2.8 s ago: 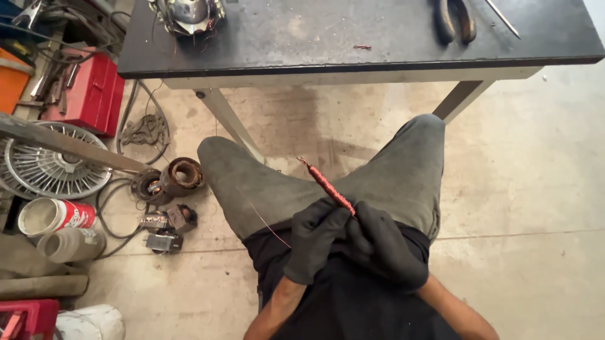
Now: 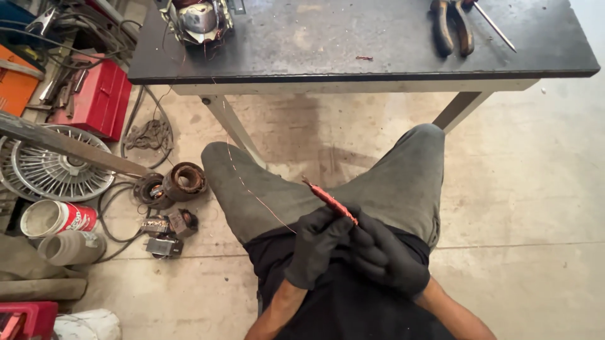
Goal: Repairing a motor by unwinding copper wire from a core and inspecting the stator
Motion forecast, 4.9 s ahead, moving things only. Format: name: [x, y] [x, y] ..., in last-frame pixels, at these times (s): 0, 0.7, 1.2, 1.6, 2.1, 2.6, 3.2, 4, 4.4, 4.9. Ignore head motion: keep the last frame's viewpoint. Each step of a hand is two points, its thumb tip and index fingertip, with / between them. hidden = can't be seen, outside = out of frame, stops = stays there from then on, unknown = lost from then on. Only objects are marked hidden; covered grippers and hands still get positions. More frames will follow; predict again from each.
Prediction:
wound copper wire bundle: [333, 202] [332, 199] [333, 197] [328, 196] [331, 199] [331, 201] [331, 198] [326, 196] [335, 192] [326, 191]
left hand: [350, 220]/[355, 209] [350, 215]/[355, 208] [349, 213]/[354, 206] [345, 210]/[351, 204] [348, 215]/[353, 208] [346, 214]/[353, 210] [346, 214]/[351, 214] [342, 208]/[348, 203] [343, 211]/[352, 207] [336, 206]/[345, 200]
right hand: [359, 215]/[368, 245] [358, 227]/[355, 229] [358, 228]/[353, 221] [359, 210]/[368, 240] [359, 216]/[376, 243] [358, 209]/[374, 244] [355, 216]/[365, 240] [359, 218]/[353, 216] [355, 222]/[361, 236] [356, 223]/[349, 218]

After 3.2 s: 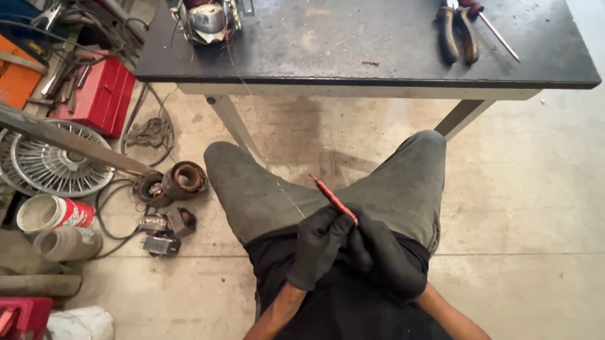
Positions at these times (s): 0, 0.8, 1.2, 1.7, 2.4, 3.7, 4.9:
wound copper wire bundle: [336, 201] [330, 198] [339, 195] [330, 193] [324, 192] [313, 174] [348, 180]
left hand: [350, 217]/[355, 218] [347, 211]/[352, 206] [347, 214]/[356, 210] [341, 208]/[349, 204] [336, 207]/[343, 203] [320, 183]/[331, 181] [334, 196]/[344, 188]
right hand: [358, 219]/[368, 244] [362, 222]/[357, 220] [358, 226]/[363, 240] [359, 227]/[352, 221] [353, 220]/[347, 216] [344, 196]/[349, 221] [341, 187]/[332, 163]

